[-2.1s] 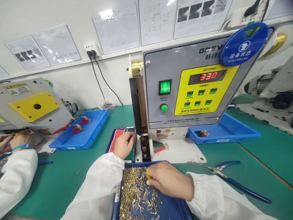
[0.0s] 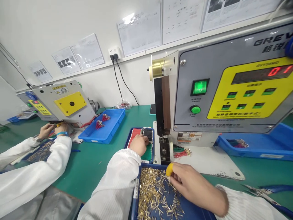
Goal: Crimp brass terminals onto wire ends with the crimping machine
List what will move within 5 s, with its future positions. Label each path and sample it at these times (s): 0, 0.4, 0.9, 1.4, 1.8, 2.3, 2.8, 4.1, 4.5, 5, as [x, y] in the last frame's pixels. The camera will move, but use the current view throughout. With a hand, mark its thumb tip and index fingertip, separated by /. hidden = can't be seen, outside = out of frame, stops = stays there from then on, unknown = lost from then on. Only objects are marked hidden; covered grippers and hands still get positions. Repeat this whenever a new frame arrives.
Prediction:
left hand: [146, 141]/[148, 144] [146, 139]/[148, 140] [145, 138]/[147, 139] [146, 138]/[148, 139] [148, 135]/[149, 138] [153, 137]/[156, 137] stops
right hand: [172, 175]/[171, 180] [171, 171]/[169, 178] [170, 169]/[169, 170] [166, 148]/[168, 148] [165, 138]/[167, 143] [166, 137]/[168, 142] stops

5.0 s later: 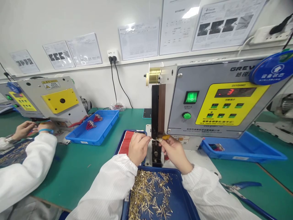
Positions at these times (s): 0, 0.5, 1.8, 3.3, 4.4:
bunch of red, black and green wires: [152, 140] [152, 140] [175, 146] hidden hidden
right hand: [159, 138]/[162, 144] [159, 140]/[162, 145] [181, 147]/[180, 149] [165, 179]/[169, 182] [164, 183]/[167, 186]

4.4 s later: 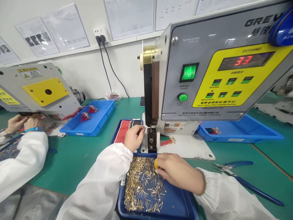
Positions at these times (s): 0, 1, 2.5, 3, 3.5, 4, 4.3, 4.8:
left hand: [143, 129]/[145, 130] [143, 129]/[145, 129] [122, 127]/[124, 127] [122, 128]/[124, 128] [121, 126]/[124, 128] [134, 132]/[136, 134] [135, 133]/[136, 135] [135, 128]/[137, 129]
right hand: [158, 168]/[161, 170] [163, 168]/[165, 168] [161, 154]/[159, 159] [158, 154]/[161, 161] [159, 153]/[164, 160] [159, 154]/[163, 159] [159, 154]/[161, 158] [158, 155]/[161, 158]

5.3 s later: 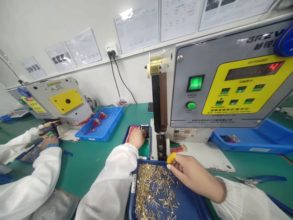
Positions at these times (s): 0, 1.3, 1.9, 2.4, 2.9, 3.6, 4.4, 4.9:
bunch of red, black and green wires: hidden [144, 136] [133, 133] [147, 138] hidden hidden [155, 134] [156, 134]
left hand: [143, 135]/[145, 136] [143, 136]/[144, 137] [132, 133]/[133, 134] [144, 139]/[145, 141] [142, 134]/[144, 135] [143, 134]/[144, 135] [151, 134]/[154, 134] [150, 134]/[155, 134]
right hand: [169, 163]/[172, 167] [169, 164]/[173, 168] [169, 164]/[172, 168] [169, 164]/[171, 168] [169, 164]/[171, 168] [161, 155]/[164, 156] [163, 134]/[166, 138] [163, 134]/[166, 138]

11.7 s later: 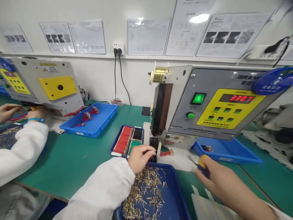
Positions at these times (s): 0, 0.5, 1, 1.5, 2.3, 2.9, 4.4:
bunch of red, black and green wires: [152, 156] [151, 154] [154, 153] [153, 153] stops
left hand: [154, 152]/[156, 153] [151, 146]/[153, 147] [151, 146]/[151, 147] [150, 145]/[150, 146] stops

